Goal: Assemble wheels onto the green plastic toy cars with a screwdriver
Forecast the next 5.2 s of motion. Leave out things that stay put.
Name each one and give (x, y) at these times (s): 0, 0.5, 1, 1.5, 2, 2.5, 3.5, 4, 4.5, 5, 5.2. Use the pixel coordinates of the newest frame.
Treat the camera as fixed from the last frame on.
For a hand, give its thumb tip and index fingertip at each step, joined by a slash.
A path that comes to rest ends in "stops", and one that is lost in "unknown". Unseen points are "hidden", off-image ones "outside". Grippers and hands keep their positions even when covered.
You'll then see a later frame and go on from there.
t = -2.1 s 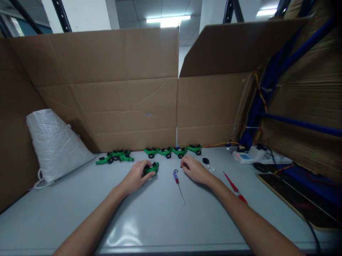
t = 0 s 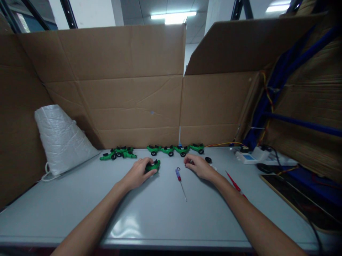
left hand: (156, 171)/(154, 166) (156, 171)/(154, 166) (156, 171)/(154, 166) (156, 171)/(154, 166) (156, 171)/(154, 166) (156, 171)/(154, 164) (153, 162)/(150, 160) (151, 158)/(148, 158) stops

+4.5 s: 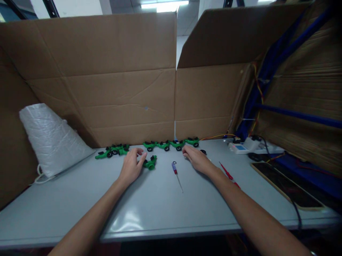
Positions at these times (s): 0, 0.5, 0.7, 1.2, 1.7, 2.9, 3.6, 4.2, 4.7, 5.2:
small black ring: hidden hidden hidden (178, 153) (180, 152) hidden (187, 155) stops
white plastic ring: (208, 160) (208, 160) (208, 160) (208, 160) (208, 160) hidden hidden hidden (205, 159) (196, 141)
left hand: (145, 154)/(144, 155) (145, 154)/(144, 154) (145, 154)/(143, 154) (145, 154)/(144, 154) (145, 154)/(144, 154) (154, 165)/(152, 161) (153, 169)/(150, 162) (150, 163)/(145, 163) (147, 156)/(142, 160) (148, 156)/(145, 158)
right hand: (185, 154)/(183, 155) (182, 154)/(182, 156) (179, 154)/(182, 155) (178, 155)/(176, 153) (180, 154)/(177, 152) (183, 156)/(183, 156) (197, 146)/(197, 147) (203, 153)/(210, 156) (208, 160)/(208, 158) (198, 142)/(198, 144)

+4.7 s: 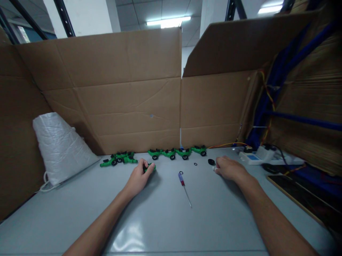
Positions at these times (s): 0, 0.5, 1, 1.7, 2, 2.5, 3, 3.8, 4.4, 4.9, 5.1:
green plastic toy car: (149, 169) (152, 168) (156, 170) (159, 173) (159, 174) (159, 174) (160, 175) (162, 176) stops
white plastic ring: (215, 169) (205, 150) (179, 164) (181, 162) (178, 164) (173, 170) (171, 173) (169, 173) (170, 174) (171, 170) (171, 169)
left hand: (153, 164)/(148, 169) (154, 165)/(151, 166) (160, 173)/(158, 165) (163, 178)/(161, 168) (163, 179)/(163, 171) (164, 180)/(164, 171) (164, 179)/(165, 172) (166, 180)/(168, 174) stops
right hand: (217, 170)/(218, 167) (207, 150)/(206, 152) (177, 163)/(178, 162) (180, 162)/(181, 160) (177, 163)/(179, 162) (173, 170)/(173, 171) (172, 172)/(172, 173) (171, 172)/(172, 173) (172, 172)/(173, 173) (173, 169)/(174, 172) (174, 169)/(174, 171)

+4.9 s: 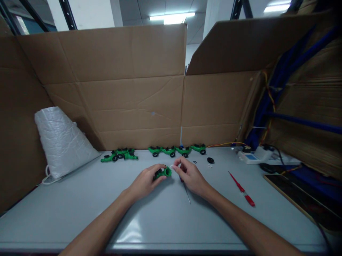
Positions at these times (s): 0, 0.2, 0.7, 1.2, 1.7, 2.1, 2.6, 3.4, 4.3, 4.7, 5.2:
white plastic ring: (172, 166) (172, 165) (171, 166) (169, 171) (170, 173) (170, 174) hidden hidden hidden hidden hidden
right hand: (173, 166)/(174, 169) (174, 166)/(174, 168) (173, 168)/(173, 168) (172, 171)/(170, 170) (171, 172)/(169, 174) (171, 172)/(171, 174) (170, 176)/(173, 179) (170, 173)/(173, 174) stops

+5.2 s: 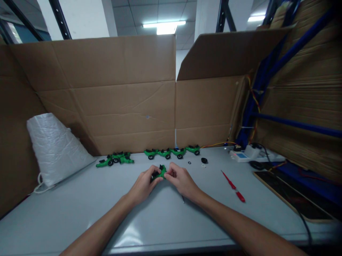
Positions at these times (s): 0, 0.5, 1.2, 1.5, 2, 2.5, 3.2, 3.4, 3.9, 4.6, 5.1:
left hand: (163, 178)/(161, 175) (163, 175)/(161, 173) (165, 177)/(162, 176) (165, 178)/(163, 176) (164, 174)/(162, 173) (160, 170)/(162, 169) (162, 172)/(163, 176) (162, 173)/(163, 179) (160, 169)/(160, 175) stops
right hand: (166, 175)/(170, 177) (165, 170)/(169, 168) (164, 172)/(166, 172) (166, 173)/(166, 171) (165, 170)/(165, 169) (165, 171)/(164, 169) (163, 184)/(165, 182) (163, 185)/(165, 184) (162, 177)/(164, 176) stops

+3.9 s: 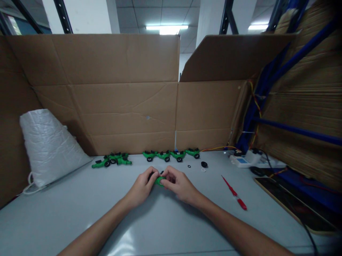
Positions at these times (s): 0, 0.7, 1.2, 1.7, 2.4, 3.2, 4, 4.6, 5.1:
white plastic ring: hidden (162, 182) (161, 182) (161, 181) hidden hidden hidden (162, 173) (161, 173)
right hand: (160, 181)/(162, 180) (162, 182)/(166, 183) (162, 180)/(164, 181) (163, 180)/(166, 183) (161, 185)/(165, 183) (161, 183)/(165, 183) (160, 182)/(162, 182) (162, 174)/(159, 170) (162, 176)/(159, 171)

